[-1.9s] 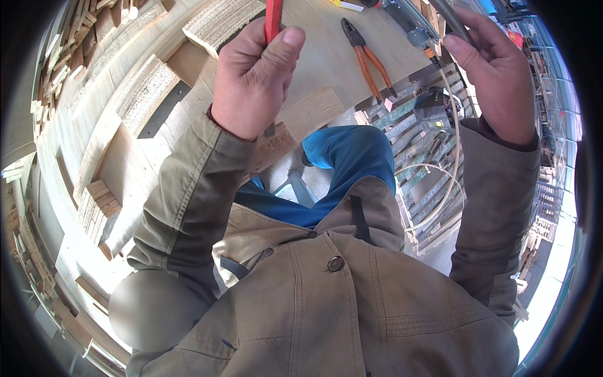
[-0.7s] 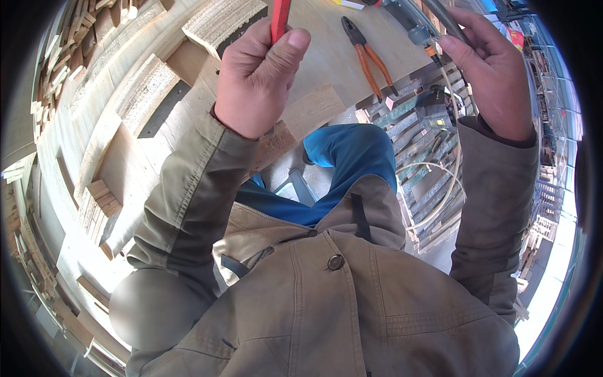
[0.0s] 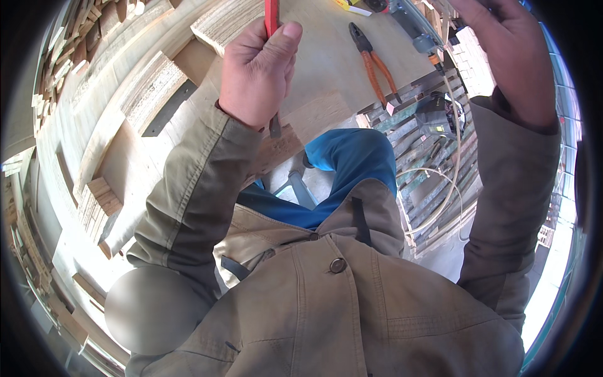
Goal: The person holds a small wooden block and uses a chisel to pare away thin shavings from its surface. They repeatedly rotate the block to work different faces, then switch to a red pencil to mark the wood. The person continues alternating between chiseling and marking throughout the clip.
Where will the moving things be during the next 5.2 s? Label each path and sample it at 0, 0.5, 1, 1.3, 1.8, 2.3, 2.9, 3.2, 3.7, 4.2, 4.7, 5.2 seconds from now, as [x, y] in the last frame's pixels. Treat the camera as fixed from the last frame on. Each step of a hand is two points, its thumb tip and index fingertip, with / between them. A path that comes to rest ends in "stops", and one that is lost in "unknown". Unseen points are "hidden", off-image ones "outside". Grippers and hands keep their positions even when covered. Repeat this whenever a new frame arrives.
red steel chisel: [272, 52] [275, 53] [270, 52] [273, 52] [268, 54] [274, 54] [270, 56] [254, 57] [253, 36] [199, 172] [188, 181] [195, 210]
claw hammer: hidden hidden hidden outside hidden hidden outside outside [471, 87] [429, 162] [414, 194] [412, 185]
left hand: [295, 23]/[293, 46] [295, 21]/[295, 43] [292, 23]/[292, 43] [294, 23]/[293, 42] [289, 24]/[287, 43] [298, 27]/[296, 45] [291, 29]/[291, 46] [269, 24]/[271, 47] [268, 9]/[274, 38] [227, 187]/[203, 165] [209, 201]/[186, 178] [213, 213]/[200, 202]
right hand: [450, 2]/outside [451, 5]/outside [446, 10]/outside [448, 3]/outside outside outside outside [447, 9]/outside [466, 121]/[468, 103] [412, 171]/[415, 157] [395, 190]/[398, 177] [397, 185]/[399, 172]

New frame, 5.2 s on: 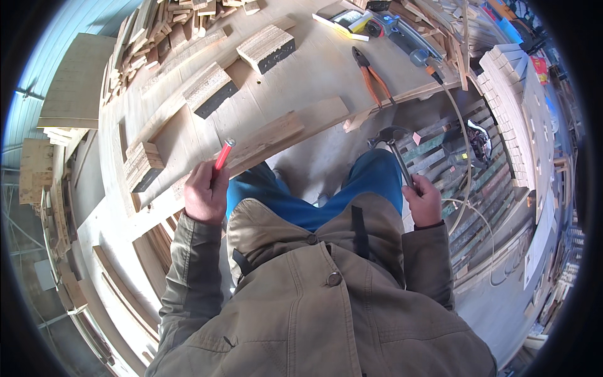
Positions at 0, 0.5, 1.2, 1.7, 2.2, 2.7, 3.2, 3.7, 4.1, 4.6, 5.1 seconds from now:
red steel chisel: [219, 167] [265, 213] [230, 183] [218, 184] [258, 186] [334, 175] [344, 156] [347, 154] [343, 150] [319, 103] [318, 107]
claw hammer: [401, 166] [393, 164] [388, 146] [405, 90] [394, 66] [410, 85] stops
wooden plank: [241, 156] [241, 156] [241, 156] [241, 156] [241, 156] [241, 156] [241, 158] [241, 160] [234, 148] [244, 162] [247, 168]
left hand: [231, 172]/[224, 164] [293, 210]/[290, 191] [243, 172]/[244, 163] [231, 180]/[227, 172] [259, 189]/[262, 175] [337, 181]/[340, 161] [250, 168]/[229, 139] [244, 168]/[225, 147] [227, 169]/[204, 147] [236, 186]/[212, 163] [243, 195]/[218, 174]
right hand: [404, 188]/[407, 177] [396, 182]/[399, 171] [392, 169]/[395, 158] [409, 111]/[411, 103] [404, 87]/[406, 73] [325, 176]/[323, 160] [334, 170]/[330, 164] [339, 170]/[336, 165] [333, 166]/[334, 162] [295, 126]/[300, 112] [293, 130]/[296, 117]

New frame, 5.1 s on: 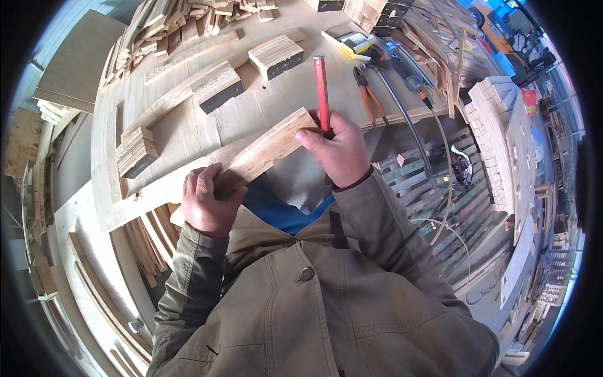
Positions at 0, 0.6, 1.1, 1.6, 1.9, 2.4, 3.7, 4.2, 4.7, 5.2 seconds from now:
red steel chisel: [324, 115] [329, 125] [326, 126] [321, 127] [323, 128] [323, 131] [319, 134] [318, 137] [322, 138] [323, 137]
wooden plank: [245, 166] [248, 172] [248, 172] [251, 175] [252, 177] [253, 178] [250, 178] [248, 182] [250, 183] [253, 179]
left hand: [238, 191]/[219, 166] [243, 194]/[226, 176] [244, 196]/[231, 170] [251, 206]/[237, 175] [252, 208]/[240, 177] [254, 210]/[240, 179] [246, 200]/[233, 180] [245, 199]/[232, 184] [245, 200]/[234, 186] [247, 199]/[237, 187]
right hand: [299, 132]/[302, 121] [304, 143]/[309, 127] [302, 142]/[305, 129] [301, 142]/[301, 133] [302, 143]/[302, 129] [304, 145]/[303, 136] [300, 151]/[302, 136] [301, 155]/[304, 143] [310, 158]/[303, 145] [309, 154]/[306, 138]

